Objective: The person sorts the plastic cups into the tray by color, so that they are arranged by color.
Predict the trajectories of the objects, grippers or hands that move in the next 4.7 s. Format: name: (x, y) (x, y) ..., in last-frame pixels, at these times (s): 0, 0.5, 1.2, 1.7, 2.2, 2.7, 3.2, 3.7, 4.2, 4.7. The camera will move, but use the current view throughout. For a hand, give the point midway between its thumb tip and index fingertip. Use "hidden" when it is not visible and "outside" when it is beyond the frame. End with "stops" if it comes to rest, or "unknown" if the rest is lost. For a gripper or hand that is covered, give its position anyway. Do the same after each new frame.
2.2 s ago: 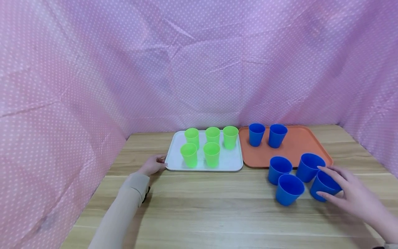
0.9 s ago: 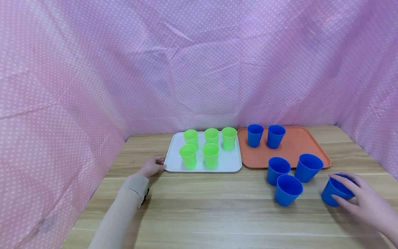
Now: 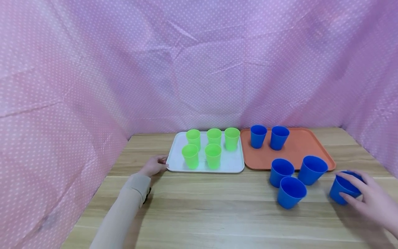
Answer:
blue plastic cup: (345, 188) (342, 176) (336, 155) (319, 145) (312, 142) (306, 142) stops
right hand: (339, 185) (338, 174) (333, 155) (317, 142) (308, 139) (304, 138) (304, 135) (307, 133) (312, 137) (319, 144)

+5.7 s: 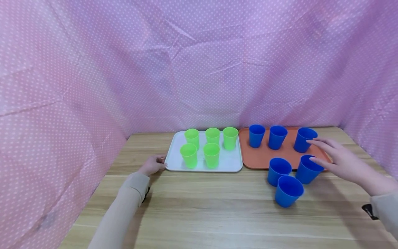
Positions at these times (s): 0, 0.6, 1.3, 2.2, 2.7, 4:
right hand: (312, 152) (301, 160) (299, 172) (305, 173) (304, 173) (305, 162)

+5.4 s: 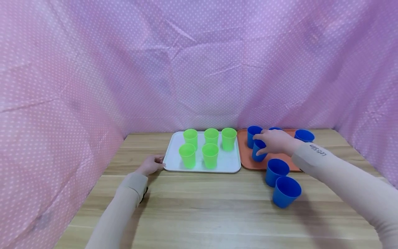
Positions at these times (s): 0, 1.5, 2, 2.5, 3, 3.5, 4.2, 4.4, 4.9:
right hand: (255, 147) (253, 152) (258, 145) (264, 148) (272, 156) (279, 166) (283, 186) (281, 191) (282, 194)

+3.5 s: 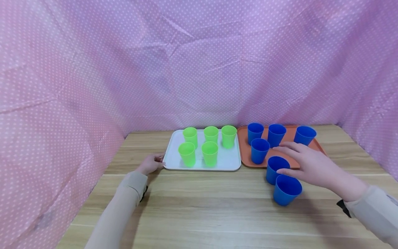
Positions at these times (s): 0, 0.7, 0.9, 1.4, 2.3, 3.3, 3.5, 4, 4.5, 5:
blue plastic cup: (287, 190) (287, 190) (287, 190) (286, 191) (295, 196) (301, 196) (303, 194) (307, 182) (306, 168) (296, 154)
right hand: (277, 162) (280, 182) (279, 187) (280, 190) (290, 197) (296, 197) (298, 195) (296, 187) (298, 169) (295, 155)

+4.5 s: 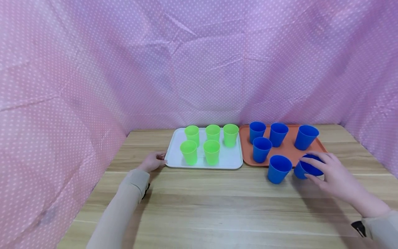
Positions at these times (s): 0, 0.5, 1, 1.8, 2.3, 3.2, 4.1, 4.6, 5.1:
blue plastic cup: (308, 167) (299, 153) (290, 149) (284, 149) stops
right hand: (300, 169) (297, 155) (289, 148) (281, 148) (280, 148) (282, 148) (284, 146) (278, 149) (269, 159)

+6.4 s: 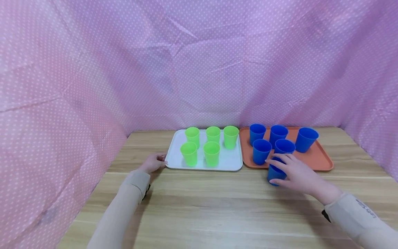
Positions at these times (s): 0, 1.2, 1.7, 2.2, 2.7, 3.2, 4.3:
blue plastic cup: (277, 172) (276, 173) (276, 173) (291, 172) (312, 162) (312, 156) (313, 156)
right hand: (269, 173) (270, 173) (271, 175) (287, 173) (306, 161) (310, 155) (308, 153)

